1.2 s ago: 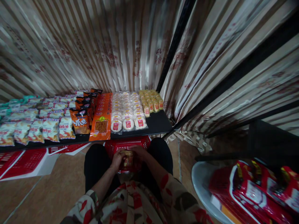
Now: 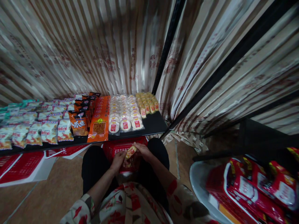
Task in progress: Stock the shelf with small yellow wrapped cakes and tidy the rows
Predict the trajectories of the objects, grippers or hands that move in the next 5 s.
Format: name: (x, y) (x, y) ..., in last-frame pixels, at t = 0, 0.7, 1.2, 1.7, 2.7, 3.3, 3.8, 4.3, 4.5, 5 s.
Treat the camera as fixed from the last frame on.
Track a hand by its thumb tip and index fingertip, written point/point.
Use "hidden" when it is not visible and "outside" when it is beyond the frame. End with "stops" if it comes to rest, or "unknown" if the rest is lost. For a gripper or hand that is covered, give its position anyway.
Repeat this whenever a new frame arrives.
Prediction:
small yellow wrapped cake: (131, 152) (134, 148) (138, 142) (147, 133) (154, 121) (153, 116) (152, 113) (150, 112) stops
left hand: (128, 149)/(128, 156) (131, 143)/(130, 146) (137, 139)/(137, 140) (146, 131)/(146, 132) (151, 124)/(153, 123) (152, 120)/(154, 119) (151, 117)/(153, 116) (150, 119)/(152, 117) stops
right hand: (134, 143)/(132, 147) (139, 145)/(137, 148) (145, 144)/(141, 142) (148, 139)/(149, 133) (154, 124)/(155, 121) (154, 118)/(155, 117) (152, 116)/(153, 114) stops

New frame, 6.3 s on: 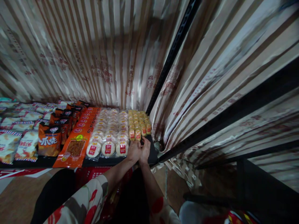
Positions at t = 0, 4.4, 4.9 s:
left hand: (139, 144)/(140, 144) (94, 185)/(95, 188) (93, 186)/(94, 186)

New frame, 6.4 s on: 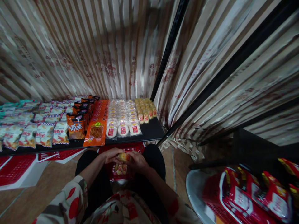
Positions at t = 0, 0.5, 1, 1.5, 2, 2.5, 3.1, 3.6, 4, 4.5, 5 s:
small yellow wrapped cake: (124, 157) (133, 147) (142, 139) (151, 132) (154, 128) (155, 125) (156, 121) (155, 118) (154, 117) stops
left hand: (126, 153)/(126, 156) (134, 146)/(134, 149) (143, 141)/(140, 142) (150, 137)/(150, 135) (153, 132)/(153, 129) (154, 130)/(154, 128) (155, 127)/(157, 126) (155, 124)/(157, 123) (154, 123)/(155, 122) stops
right hand: (125, 162)/(126, 156) (134, 151)/(134, 148) (142, 143)/(144, 141) (151, 136)/(152, 134) (154, 131)/(156, 128) (155, 129)/(157, 125) (155, 125)/(158, 121) (155, 123)/(157, 119) (154, 121)/(156, 117) (153, 120)/(154, 117) (153, 120)/(154, 118)

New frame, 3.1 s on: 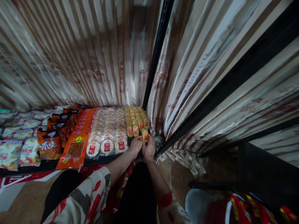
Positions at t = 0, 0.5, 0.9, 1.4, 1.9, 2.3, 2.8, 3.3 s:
small yellow wrapped cake: (145, 134) (144, 131) (143, 130) stops
left hand: (143, 142)/(145, 142) (144, 139)/(146, 139) (143, 138)/(144, 136) (141, 139)/(145, 136) (141, 138)/(146, 137) (142, 138)/(145, 136) (143, 139)/(147, 138) (141, 148)/(143, 147)
right hand: (144, 140)/(148, 134) (144, 136)/(147, 131) (144, 134)/(147, 129) (143, 133)/(144, 129) (143, 133)/(144, 130) (144, 134)/(143, 131) (145, 137)/(145, 132) (142, 147)/(139, 143)

